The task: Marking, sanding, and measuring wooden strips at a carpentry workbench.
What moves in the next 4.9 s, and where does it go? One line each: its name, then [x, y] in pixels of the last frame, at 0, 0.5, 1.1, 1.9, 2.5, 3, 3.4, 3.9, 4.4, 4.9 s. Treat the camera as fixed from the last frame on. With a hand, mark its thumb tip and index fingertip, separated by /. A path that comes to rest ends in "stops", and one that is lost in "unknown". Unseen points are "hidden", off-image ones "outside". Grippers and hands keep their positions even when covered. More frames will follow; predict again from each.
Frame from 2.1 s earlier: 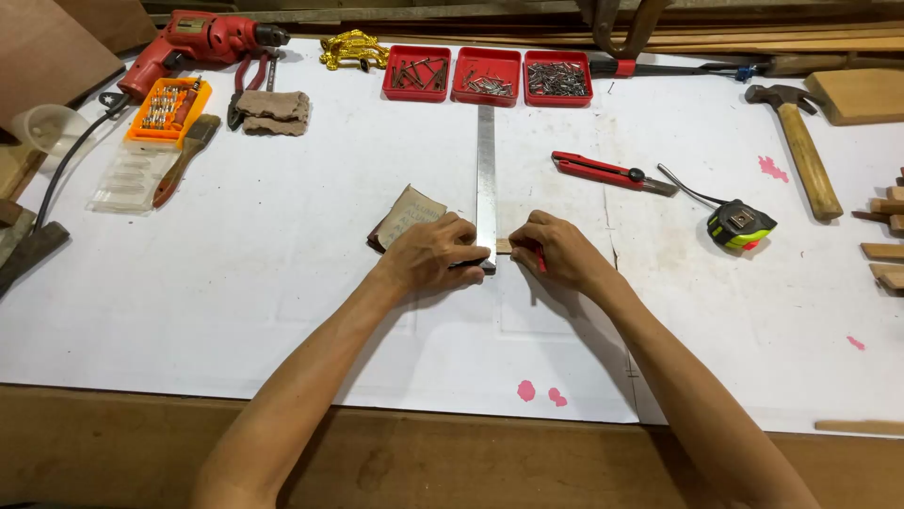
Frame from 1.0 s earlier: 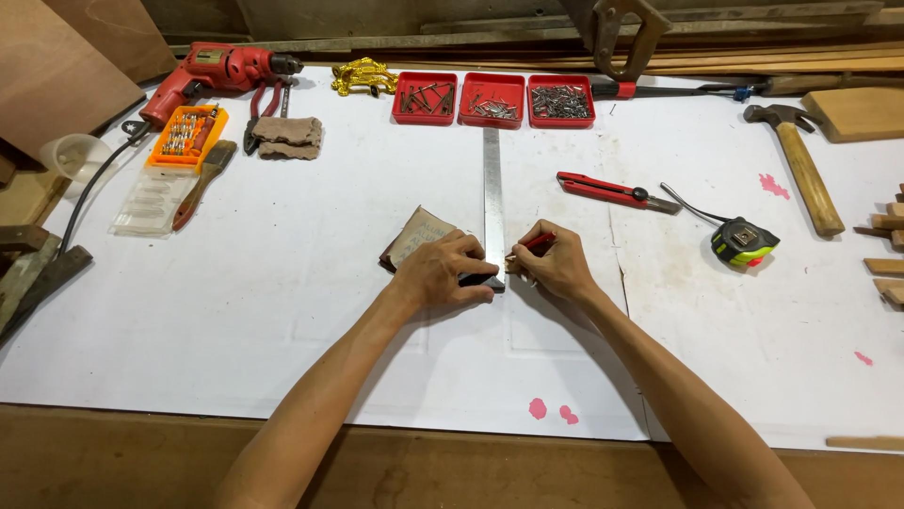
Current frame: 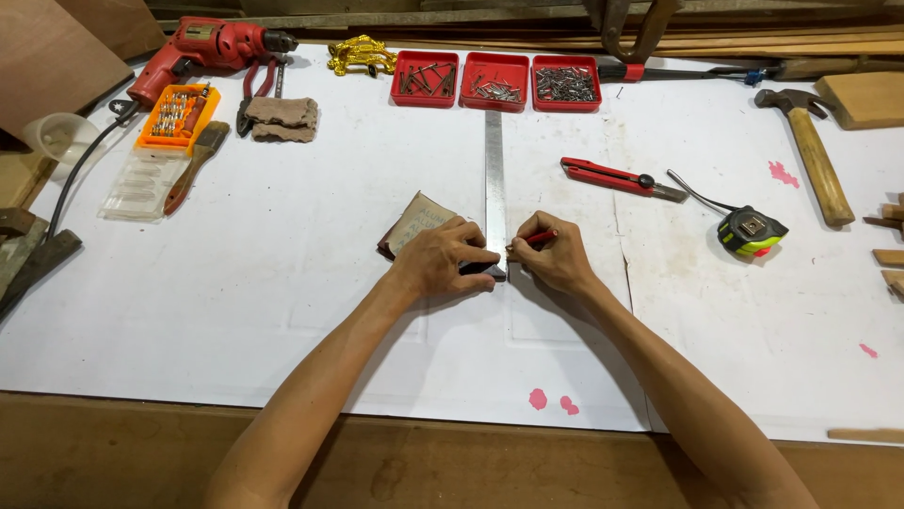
steel try square: [496, 209] [496, 209] [495, 210] [498, 212] [495, 213] [495, 213] [488, 206] [354, 189] [327, 214] [336, 219]
red carpenter pencil: [534, 239] [535, 237] [536, 240] [543, 239] [531, 298] [533, 271] [542, 279] stops
left hand: [493, 289]/[495, 266] [493, 290]/[494, 267] [492, 290]/[495, 268] [494, 291]/[485, 264] [492, 292]/[472, 270] [492, 291]/[472, 271] [481, 288]/[458, 264] [358, 293]/[340, 264] [313, 302]/[298, 275] [406, 266]/[400, 243]
right hand: [514, 240]/[520, 243] [513, 241]/[520, 244] [512, 249]/[521, 252] [516, 256]/[528, 234] [520, 291]/[528, 272] [529, 278]/[532, 275] [520, 258]/[504, 219] [379, 250]/[346, 219] [344, 264]/[321, 237] [460, 231]/[448, 206]

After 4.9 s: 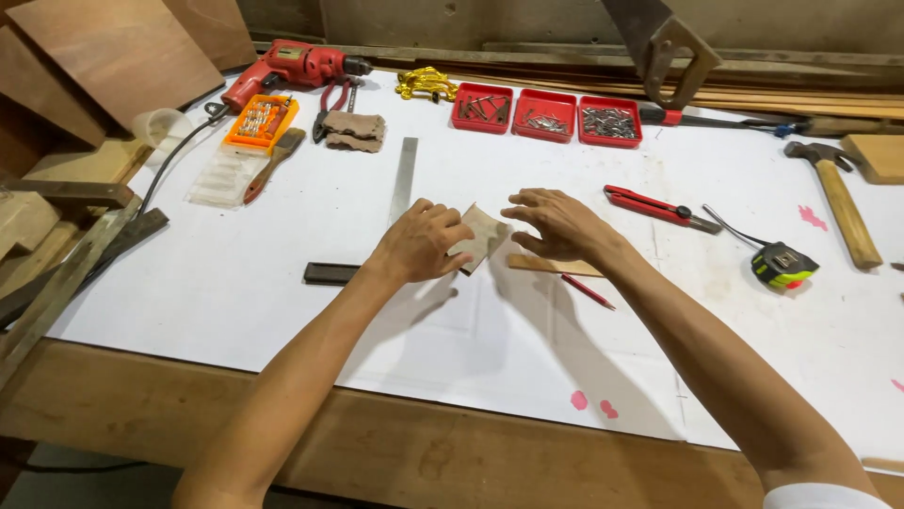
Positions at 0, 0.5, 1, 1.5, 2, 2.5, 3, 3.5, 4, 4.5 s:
thin wooden strip: [559, 264] [566, 261] [576, 222] [581, 221] [578, 217] [590, 223] [590, 223] [561, 222] stops
folded sandpaper sheet: [479, 236] [479, 236] [479, 236] [479, 236] [479, 236] [493, 226] [465, 233] [527, 227] [545, 193] [546, 200]
left hand: [466, 262]/[464, 240] [534, 266]/[522, 260] [534, 220]/[530, 220] [536, 225]/[531, 223] [531, 226]/[530, 224] [490, 229]/[475, 196] [470, 246]/[458, 233] [535, 227]/[509, 217] [550, 214]/[523, 197] [550, 214]/[522, 208]
right hand: [515, 237]/[505, 214] [593, 269]/[596, 268] [598, 231]/[602, 231] [596, 239]/[595, 231] [592, 238]/[592, 227] [513, 247]/[506, 220] [479, 258]/[471, 237] [561, 239]/[555, 218] [560, 232]/[560, 226] [561, 235]/[562, 231]

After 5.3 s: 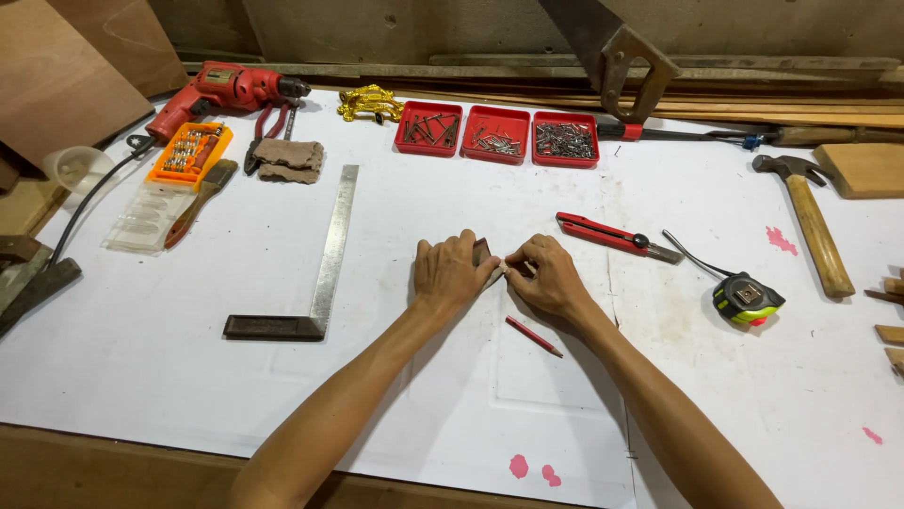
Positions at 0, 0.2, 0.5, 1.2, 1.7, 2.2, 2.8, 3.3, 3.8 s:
folded sandpaper sheet: [483, 260] [483, 260] [484, 247] [485, 249] [479, 246] [476, 259] [469, 284] [479, 267] [478, 261]
left hand: [497, 265]/[470, 259] [496, 260]/[469, 257] [498, 247]/[472, 245] [498, 246]/[472, 247] [488, 240]/[464, 238] [486, 245]/[462, 244] [494, 335]/[475, 269] [493, 309]/[489, 259] [495, 296]/[489, 250]

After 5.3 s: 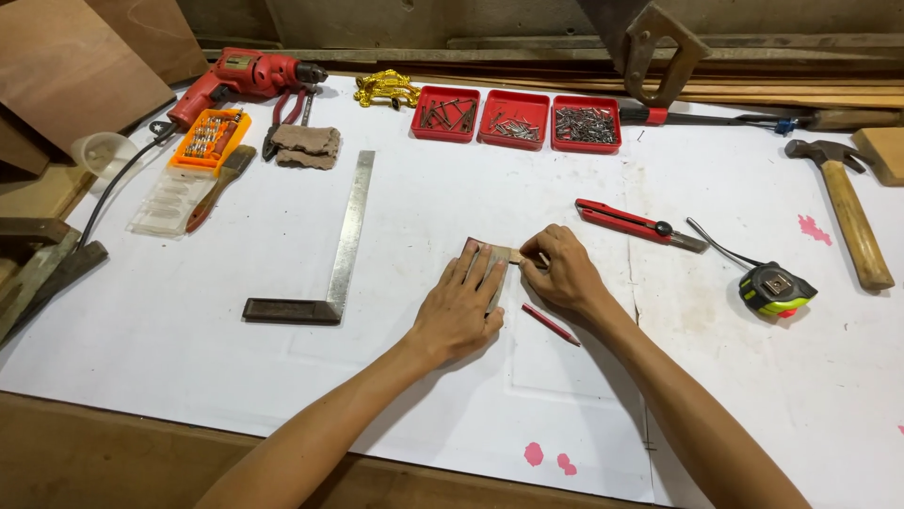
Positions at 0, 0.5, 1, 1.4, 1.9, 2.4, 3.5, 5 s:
folded sandpaper sheet: [486, 269] [489, 268] [497, 246] [495, 259] [492, 264] [488, 251] [496, 239] [499, 232]
left hand: [499, 311]/[497, 259] [505, 305]/[501, 254] [515, 278]/[507, 232] [505, 290]/[504, 246] [505, 304]/[506, 257] [502, 283]/[495, 238] [508, 271]/[506, 232] [503, 259]/[508, 225]

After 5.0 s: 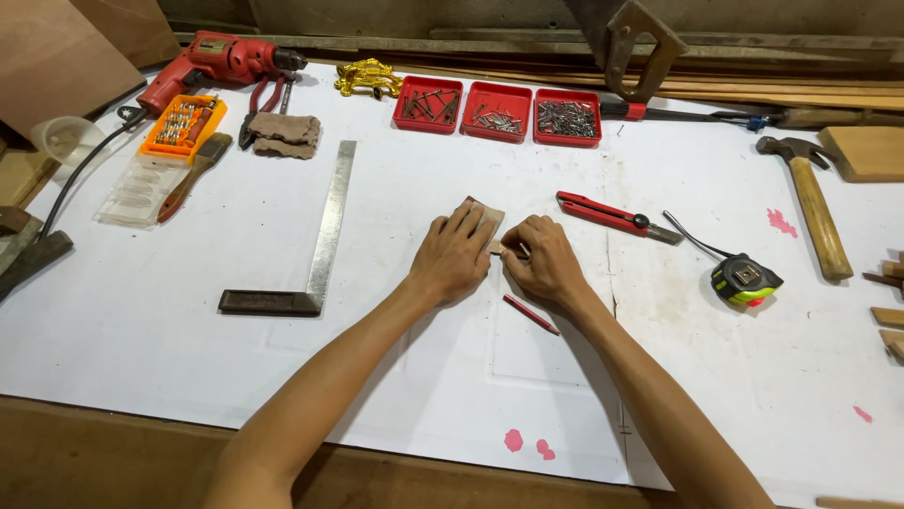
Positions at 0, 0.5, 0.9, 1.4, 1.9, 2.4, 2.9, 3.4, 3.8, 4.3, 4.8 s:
thin wooden strip: [497, 249] [501, 243] [499, 242] [502, 237] [503, 232] [502, 231] [489, 241] [500, 237] stops
folded sandpaper sheet: [482, 226] [472, 252] [475, 229] [476, 235] [475, 242] [479, 241] [472, 264] [477, 241] [479, 257] stops
left hand: [486, 253]/[490, 219] [475, 288]/[485, 244] [483, 261]/[490, 218] [482, 270]/[492, 227] [480, 282]/[486, 237] [491, 264]/[490, 222] [485, 288]/[457, 211] [497, 239]/[468, 214] [497, 242]/[470, 225] stops
right hand: [505, 254]/[509, 247] [508, 251]/[511, 243] [504, 248]/[510, 239] [503, 238]/[510, 233] [503, 235]/[509, 228] [506, 236]/[510, 229] [504, 249]/[507, 240] stops

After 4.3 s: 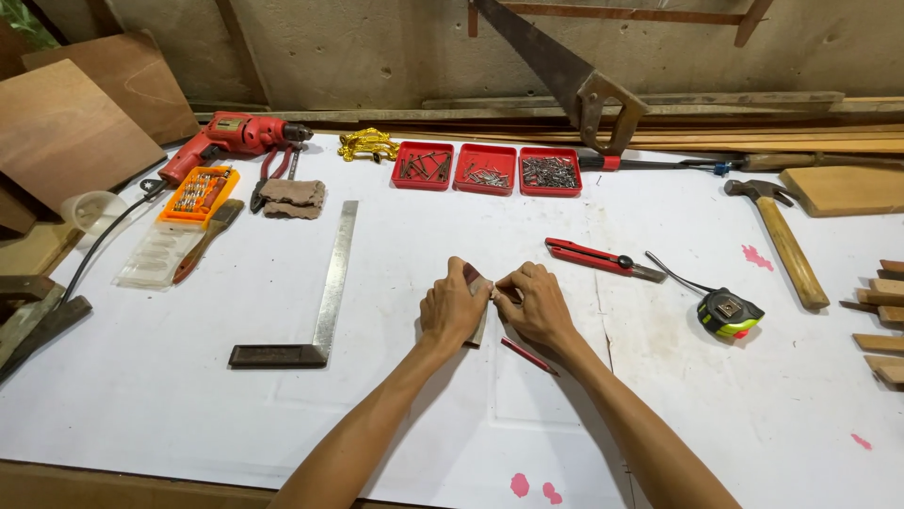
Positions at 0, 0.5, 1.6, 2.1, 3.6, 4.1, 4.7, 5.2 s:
thin wooden strip: [493, 293] [492, 292] [493, 292] [483, 291] [471, 294] stops
folded sandpaper sheet: [477, 303] [478, 301] [478, 304] [460, 279] [223, 289] [228, 295] [242, 285] [242, 285]
left hand: [490, 287]/[467, 274] [489, 286]/[467, 274] [490, 287]/[469, 279] [469, 259]/[449, 250] [199, 294]/[200, 276] [205, 302]/[210, 295] [262, 314]/[260, 298] [409, 309]/[411, 282]
right hand: [495, 297]/[502, 290] [495, 297]/[500, 291] [496, 297]/[501, 291] [498, 298]/[501, 290] [219, 334]/[203, 267] [223, 321]/[218, 275] [303, 322]/[293, 291] [462, 294]/[462, 266]

